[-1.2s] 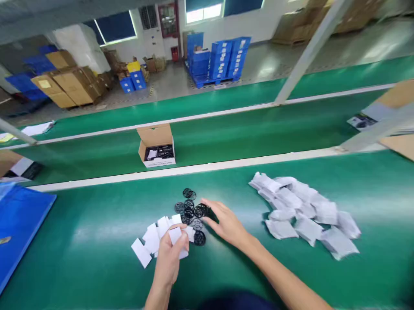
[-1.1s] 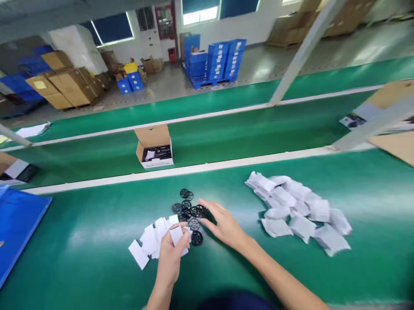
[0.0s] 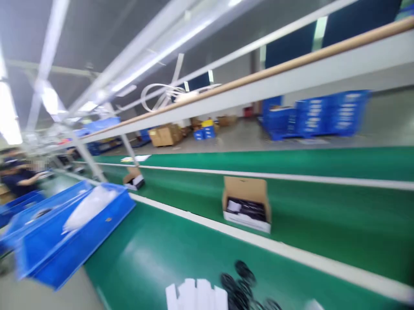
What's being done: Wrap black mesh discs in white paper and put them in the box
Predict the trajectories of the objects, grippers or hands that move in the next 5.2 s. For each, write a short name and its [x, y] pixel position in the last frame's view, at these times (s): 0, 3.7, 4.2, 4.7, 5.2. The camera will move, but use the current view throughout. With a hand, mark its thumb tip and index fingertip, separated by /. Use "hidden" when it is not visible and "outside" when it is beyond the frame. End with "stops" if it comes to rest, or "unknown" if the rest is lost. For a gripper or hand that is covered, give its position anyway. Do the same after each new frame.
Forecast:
white paper sleeve: hidden [164, 199] [177, 197] [191, 196] [191, 196]
white wrapped pouch: hidden hidden [172, 189] [182, 191] [182, 191]

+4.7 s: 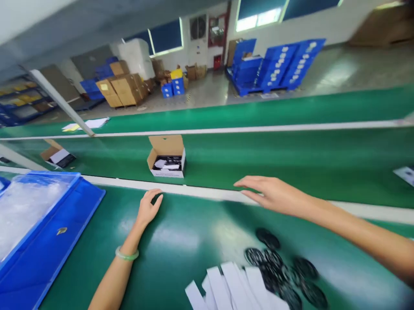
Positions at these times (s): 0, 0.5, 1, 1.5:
black mesh disc: [290, 298] [290, 298] outside outside
left hand: [163, 199]/[165, 196] outside outside outside
right hand: [244, 192]/[233, 191] outside/[324, 303] outside outside

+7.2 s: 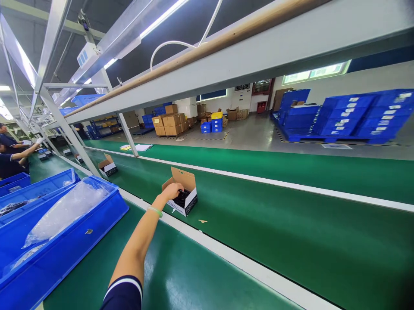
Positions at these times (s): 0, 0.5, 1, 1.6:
white paper sleeve: hidden hidden [202, 209] [208, 218]
left hand: [177, 192]/[184, 192] [190, 198]/[196, 197] [201, 213]/[198, 202] [198, 223]/[202, 217]

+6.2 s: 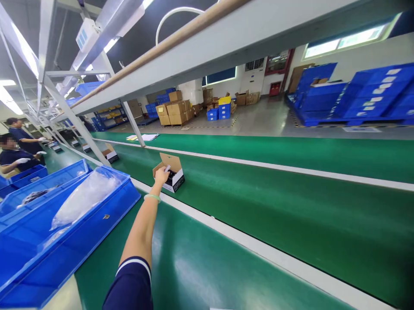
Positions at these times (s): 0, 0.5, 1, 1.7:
white paper sleeve: [168, 169] [175, 177] [184, 187] hidden
left hand: [170, 171]/[168, 171] [181, 180]/[181, 178] [176, 199]/[179, 200] [183, 215]/[186, 214]

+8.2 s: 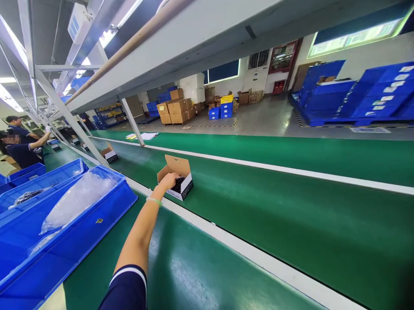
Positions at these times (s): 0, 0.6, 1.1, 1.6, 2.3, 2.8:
white wrapped pouch: hidden hidden [209, 194] [196, 191] [220, 197] [245, 208]

